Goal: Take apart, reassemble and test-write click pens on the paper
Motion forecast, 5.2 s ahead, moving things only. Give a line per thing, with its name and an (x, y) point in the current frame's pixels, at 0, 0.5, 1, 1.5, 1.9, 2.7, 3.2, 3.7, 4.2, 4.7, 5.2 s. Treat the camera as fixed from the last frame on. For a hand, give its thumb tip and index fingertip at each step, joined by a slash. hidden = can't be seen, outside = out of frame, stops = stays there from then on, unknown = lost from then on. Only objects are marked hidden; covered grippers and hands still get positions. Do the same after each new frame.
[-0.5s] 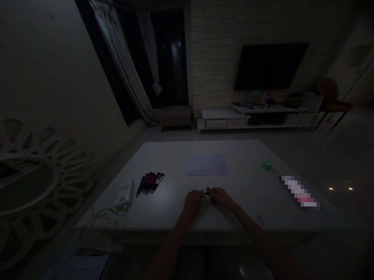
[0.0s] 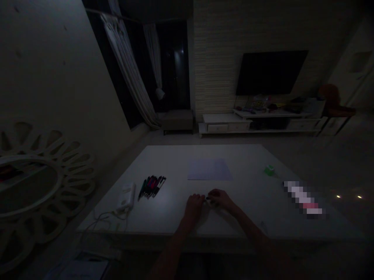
black pen grip section: (209, 199) (209, 199) (209, 199) (209, 199) (208, 198) (211, 198) (224, 193) (214, 184) stops
right hand: (208, 195)/(209, 198) (209, 194)/(210, 198) (209, 195)/(210, 199) (209, 195)/(210, 199) (210, 196)/(211, 197) (213, 198)/(212, 198) (227, 194)/(226, 193) (215, 185)/(215, 183) (211, 195)/(211, 195) (217, 185)/(217, 184) (214, 195)/(214, 196)

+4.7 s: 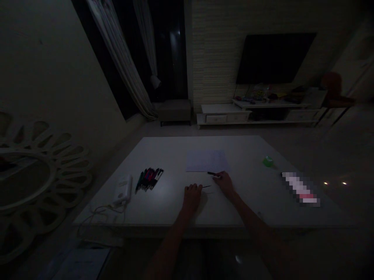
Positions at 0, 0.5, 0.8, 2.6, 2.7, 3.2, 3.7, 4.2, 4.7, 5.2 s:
click pen barrel: hidden hidden hidden (210, 182) (210, 182) (210, 182) (210, 182) (192, 184) (196, 185) (197, 186)
thin ink refill: (206, 187) (207, 188) (215, 178) (212, 178) (212, 178) (212, 178) (211, 178) (210, 178) (209, 182) (209, 183)
left hand: (198, 192)/(201, 188) (199, 193)/(202, 189) (198, 193)/(201, 189) (184, 196)/(186, 189) (175, 198)/(175, 189) (172, 198)/(172, 190) (192, 195)/(195, 186) (191, 191)/(193, 181) (195, 188)/(198, 185) (196, 189)/(198, 186)
right hand: (215, 177)/(215, 176) (212, 187)/(212, 188) (220, 180)/(220, 180) unknown

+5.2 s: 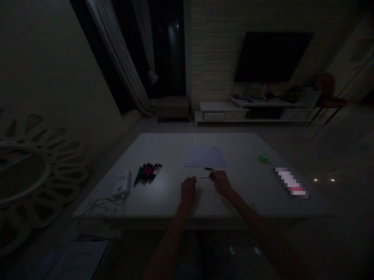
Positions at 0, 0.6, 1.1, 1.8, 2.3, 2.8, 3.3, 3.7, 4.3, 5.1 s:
black pen grip section: (209, 169) (209, 169) (209, 169) (209, 169) (209, 169) (209, 169) (209, 169) (210, 176) stops
left hand: (194, 183)/(196, 180) (198, 189)/(201, 186) (201, 188)/(202, 186) (194, 183)/(197, 180) (197, 187)/(200, 184) stops
right hand: (212, 177)/(210, 178) (206, 183)/(205, 180) (202, 184)/(202, 181) (211, 172)/(210, 171) (208, 178)/(206, 179) (203, 181)/(202, 182) (213, 170)/(212, 169) (215, 177)/(213, 176) stops

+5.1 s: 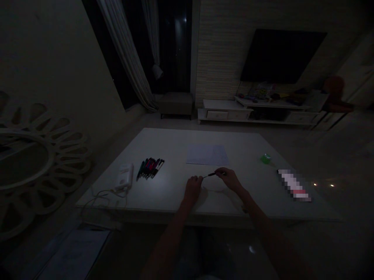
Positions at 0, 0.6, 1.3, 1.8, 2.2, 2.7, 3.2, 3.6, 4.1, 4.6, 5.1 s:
click pen barrel: hidden (204, 182) (210, 188) (210, 188) (209, 186) (209, 185) (207, 183) (207, 182) (207, 181) (205, 182) hidden
black pen grip section: (212, 174) (209, 181) (215, 186) (214, 186) (215, 185) (215, 184) (212, 182) (212, 181) (212, 180) (226, 171) (217, 169)
left hand: (199, 184)/(201, 181) (204, 185)/(204, 183) (208, 191)/(210, 190) (208, 191)/(210, 190) (208, 188)/(208, 187) (208, 188)/(208, 187) (207, 186)/(207, 185) (206, 186)/(206, 185) stops
right hand: (217, 174)/(215, 173) (212, 181)/(212, 182) (217, 186)/(219, 195) (217, 186)/(219, 197) (221, 178)/(222, 177) (220, 177)/(218, 179) (216, 181)/(213, 184) (215, 182)/(213, 183) (215, 181)/(216, 181) (227, 171)/(227, 170) (209, 177)/(209, 179)

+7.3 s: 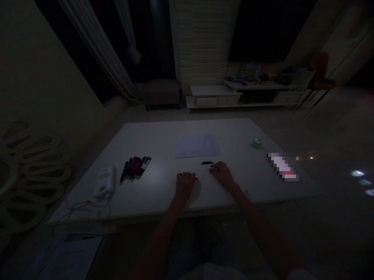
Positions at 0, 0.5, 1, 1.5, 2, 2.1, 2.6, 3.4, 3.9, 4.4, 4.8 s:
thin ink refill: (207, 164) (207, 164) (207, 164) (207, 164) (207, 164) (207, 164) (207, 164) (206, 165) (202, 173) (201, 174) (199, 176)
right hand: (211, 170)/(210, 168) (208, 165)/(209, 165) (200, 173)/(200, 170) (196, 176)/(197, 172) (196, 178)/(193, 173) (198, 179)/(193, 173) (217, 175)/(215, 171) (214, 163)/(213, 164) (212, 171)/(210, 171) (210, 172)/(208, 173) (204, 175)/(201, 171)

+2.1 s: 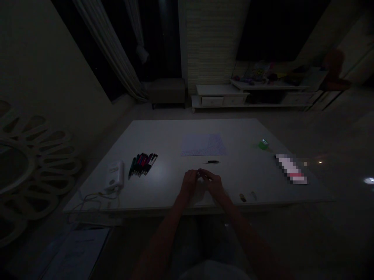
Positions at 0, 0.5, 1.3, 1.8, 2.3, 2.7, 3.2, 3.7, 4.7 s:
thin ink refill: (212, 163) (212, 163) (212, 163) (209, 170) (208, 171) (206, 173) (205, 170) stops
right hand: (204, 176)/(200, 170) (222, 174)/(221, 170) (220, 162)/(218, 162) (218, 169)/(216, 169) (216, 170)/(213, 171) (210, 172)/(207, 169) (217, 165)/(216, 163) (213, 168)/(211, 168) (210, 166)/(209, 162)

